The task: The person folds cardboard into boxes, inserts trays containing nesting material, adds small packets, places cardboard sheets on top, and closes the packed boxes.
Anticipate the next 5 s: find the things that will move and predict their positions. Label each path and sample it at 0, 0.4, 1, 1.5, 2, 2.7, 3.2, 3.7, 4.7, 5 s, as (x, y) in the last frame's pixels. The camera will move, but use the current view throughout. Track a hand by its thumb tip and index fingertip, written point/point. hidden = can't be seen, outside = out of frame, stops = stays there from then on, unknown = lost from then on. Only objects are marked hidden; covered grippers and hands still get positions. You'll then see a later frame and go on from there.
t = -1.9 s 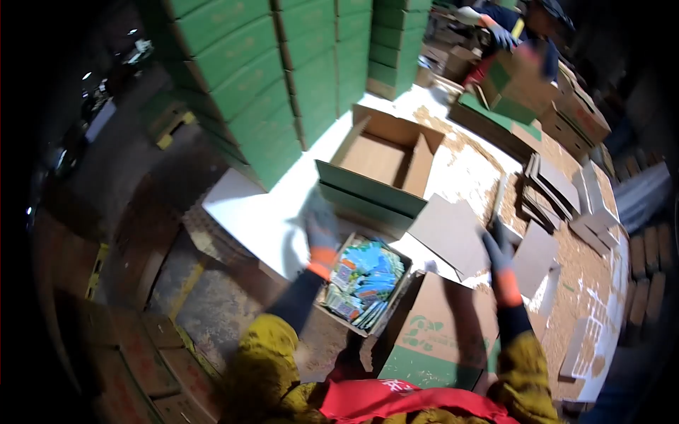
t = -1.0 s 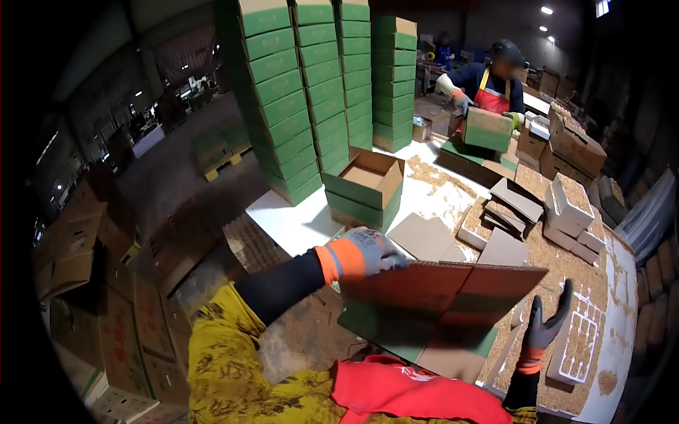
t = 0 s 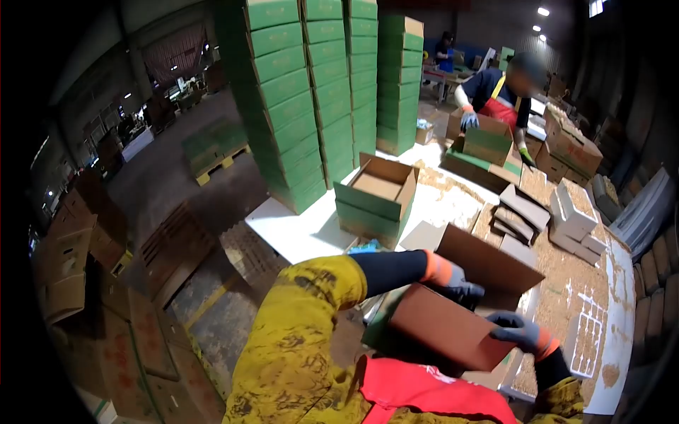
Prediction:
green and brown cardboard box: (462, 302) (457, 307) (440, 309) (437, 313) (438, 311) (400, 321) (452, 329) (452, 329) (463, 318) (467, 308)
white foam tray of husks with dividers: (587, 341) (587, 341) (587, 341) (581, 347) (585, 317) (471, 306) (453, 327) (453, 327) hidden hidden
grey cardboard sheet: (518, 252) (518, 252) (518, 252) (518, 252) (518, 252) (518, 252) (518, 252) (510, 268) (460, 314) (460, 310)
left hand: (481, 293)/(457, 299) (466, 270)/(451, 226) (420, 262)/(421, 248) (429, 271)/(433, 264) (435, 271)/(445, 263) (427, 257)/(435, 248) (352, 269)/(346, 263) (347, 266)/(337, 267) (416, 298)/(424, 283) (424, 290)/(428, 269)
right hand: (493, 335)/(488, 321) (491, 312)/(503, 278) (472, 369)/(480, 355) (579, 364)/(578, 370) (595, 339)/(596, 337) (517, 305)/(525, 292) (515, 301)/(519, 302) (520, 278)/(524, 275) (467, 346)/(465, 330) (501, 325)/(489, 309)

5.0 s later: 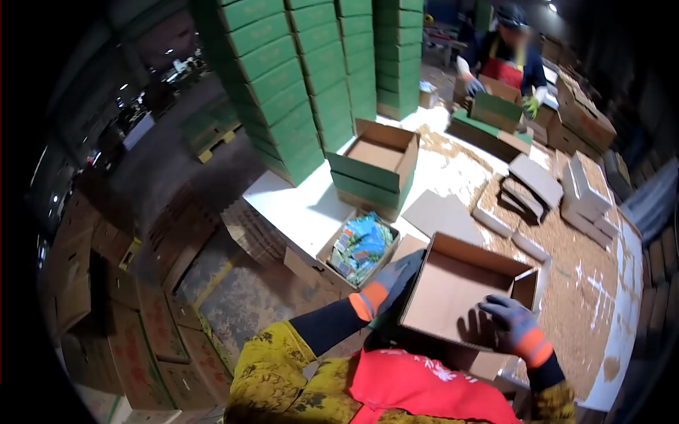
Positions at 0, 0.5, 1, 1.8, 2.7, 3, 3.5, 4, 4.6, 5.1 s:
green and brown cardboard box: (467, 297) (481, 298) (448, 146) (374, 139) stops
green and brown cardboard box: (408, 252) (408, 252) (408, 252) (408, 252) (512, 353) (474, 347) (457, 309) (458, 310) (467, 290) (470, 302)
left hand: (417, 277)/(424, 253) (455, 298)/(430, 261) (314, 150)/(331, 151) (358, 212)/(345, 193) (439, 277)/(442, 269) (442, 263)/(435, 251) (462, 315)/(449, 302) (456, 275)/(436, 225) (407, 237)/(411, 234) (418, 260)/(428, 247)
right hand: (501, 321)/(489, 303) (509, 312)/(516, 298) (469, 172)/(467, 169) (477, 244)/(491, 232) (531, 311)/(574, 275) (500, 340)/(495, 315) (481, 369)/(483, 332) (486, 346)/(492, 318) (468, 369)/(475, 355) (527, 385)/(527, 380)

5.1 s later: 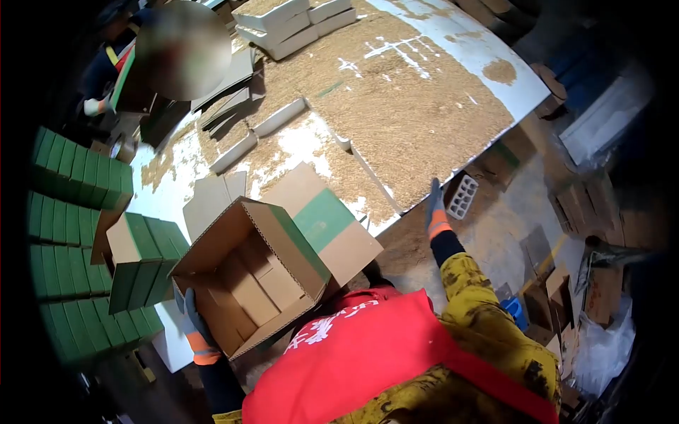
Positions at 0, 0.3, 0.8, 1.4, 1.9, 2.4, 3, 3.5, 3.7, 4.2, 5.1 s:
green and brown cardboard box: (249, 276) (251, 272) (233, 284) (236, 279) (236, 279) (236, 279) (236, 279) (229, 287) (225, 293) (247, 276) (102, 260)
white foam tray covered in husks: (395, 167) (395, 161) (260, 214) (231, 288) (250, 275) (250, 275) (250, 275) hidden hidden hidden hidden
grey cardboard sheet: (208, 207) (208, 207) (208, 207) (208, 207) (208, 207) (217, 212) (176, 206) (246, 281) (242, 285) hidden hidden
small colorful packet: hidden hidden hidden hidden hidden (205, 326) (209, 303) hidden hidden hidden hidden
left hand: (198, 306)/(189, 289) (204, 307)/(190, 289) (193, 294)/(186, 279) (181, 315)/(178, 308) (205, 322)/(203, 324) (203, 324)/(203, 327) (212, 326)/(200, 308) (208, 317)/(186, 309) (195, 323)/(184, 304) (231, 315)/(211, 303) (131, 303)/(129, 298)
right hand: (437, 188)/(434, 181) (428, 179)/(427, 175) (391, 201)/(368, 175) (245, 270)/(241, 228) (181, 188)/(190, 188) (229, 204)/(212, 175) (192, 216)/(165, 222) (273, 302)/(241, 297) (267, 290)/(241, 294) (274, 254)/(277, 224) (106, 243)/(108, 242)

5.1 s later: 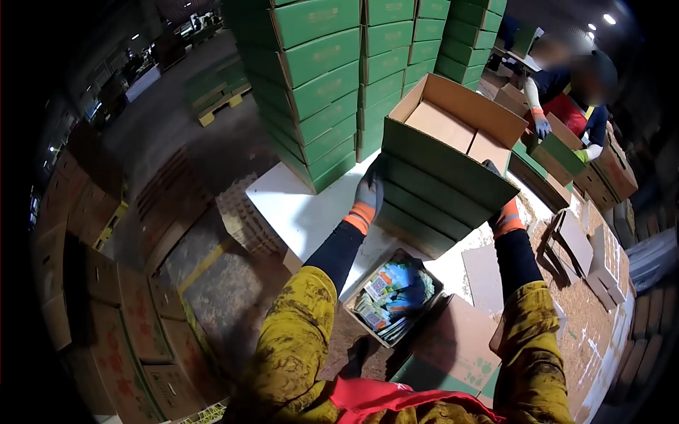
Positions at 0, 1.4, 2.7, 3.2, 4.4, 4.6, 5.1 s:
green and brown cardboard box: (451, 355) outside (504, 414) (502, 393) (496, 382) (490, 379) (475, 369)
white foam tray covered in husks: (564, 421) (564, 421) (564, 421) (564, 421) (562, 395) (538, 387) (537, 382)
left hand: (378, 173)/(377, 165) (513, 411)/(505, 396) (523, 397)/(518, 369) (471, 332)/(476, 317) (474, 326)/(488, 318) (494, 338)/(506, 328) (493, 321)/(494, 314)
right hand: (493, 173)/(484, 166) outside/(565, 418) (551, 401)/(550, 383) outside outside outside/(576, 416) outside/(568, 415)

